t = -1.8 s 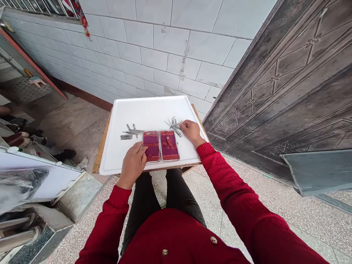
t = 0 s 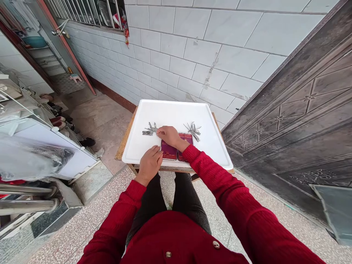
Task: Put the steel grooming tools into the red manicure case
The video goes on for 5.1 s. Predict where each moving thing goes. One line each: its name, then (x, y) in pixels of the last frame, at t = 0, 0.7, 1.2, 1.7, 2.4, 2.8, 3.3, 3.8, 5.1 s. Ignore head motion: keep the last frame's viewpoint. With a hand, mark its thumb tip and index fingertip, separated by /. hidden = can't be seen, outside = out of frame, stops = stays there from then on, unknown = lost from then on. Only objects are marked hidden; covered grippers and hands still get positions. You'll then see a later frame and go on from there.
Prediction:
right hand: (158, 133)/(156, 136) (155, 128)/(153, 129) (155, 125)/(154, 125) (151, 125)/(152, 124) (166, 133)/(163, 128) (166, 133)/(162, 129) (168, 131)/(162, 131) (167, 133)/(163, 133) (168, 134)/(164, 135)

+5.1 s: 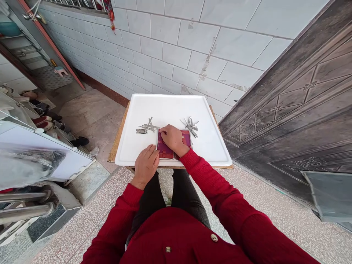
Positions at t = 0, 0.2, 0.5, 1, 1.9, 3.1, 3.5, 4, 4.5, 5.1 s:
right hand: (164, 132)/(159, 133) (163, 133)/(158, 134) (163, 132)/(159, 133) (154, 132)/(152, 136) (150, 128)/(150, 131) (153, 126)/(153, 129) stops

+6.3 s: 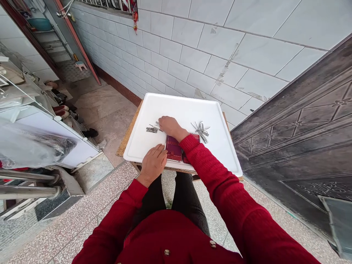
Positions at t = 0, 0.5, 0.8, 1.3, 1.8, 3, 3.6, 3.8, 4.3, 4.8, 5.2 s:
slim steel grooming tool: hidden (168, 128) (171, 133) (171, 134) (171, 136) (169, 139) stops
right hand: (162, 124)/(161, 126) (167, 128)/(165, 119) (171, 130)/(169, 123) (171, 130)/(168, 127) (174, 130)/(169, 130) (172, 131)/(169, 133) (171, 129)/(169, 132) (170, 128)/(168, 131) (158, 126)/(157, 127) (157, 127)/(155, 127) (171, 126)/(171, 122)

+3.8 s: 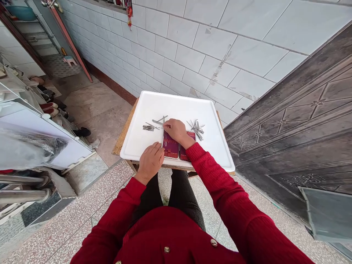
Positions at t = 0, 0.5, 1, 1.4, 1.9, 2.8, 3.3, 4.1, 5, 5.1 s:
thin steel pick: hidden hidden hidden (168, 127) (167, 132) (166, 136) stops
right hand: (166, 126)/(164, 129) (154, 124)/(153, 125) (153, 125)/(151, 125) (167, 124)/(167, 120) (169, 130)/(166, 124) (169, 130)/(164, 130) (166, 121)/(167, 126) (172, 120)/(170, 121) stops

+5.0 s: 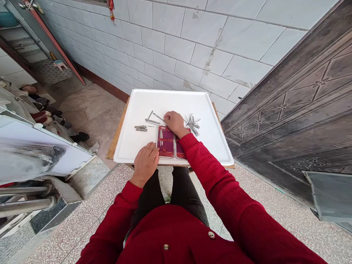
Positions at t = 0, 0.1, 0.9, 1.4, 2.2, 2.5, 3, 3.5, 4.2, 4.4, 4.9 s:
flat steel nail file: (152, 122) (152, 122) (152, 122) (152, 122) (152, 122) (152, 122) (152, 122) (151, 122) (159, 121) (163, 126) (164, 131)
right hand: (167, 119)/(164, 120) (167, 119)/(164, 120) (151, 119)/(153, 120) (150, 119)/(149, 118) (153, 120)/(151, 122) (153, 120)/(152, 122) (153, 120)/(151, 123) (151, 120)/(150, 120) (158, 119)/(156, 113) (162, 124)/(160, 119) (164, 127)/(163, 124)

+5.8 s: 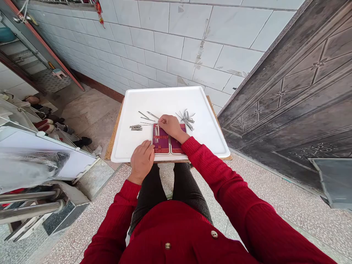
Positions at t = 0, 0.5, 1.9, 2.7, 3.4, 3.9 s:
right hand: (160, 123)/(158, 125) (159, 126)/(159, 129) (148, 123)/(148, 124) (160, 126)/(157, 119) (160, 126)/(157, 123) (160, 125)/(159, 128)

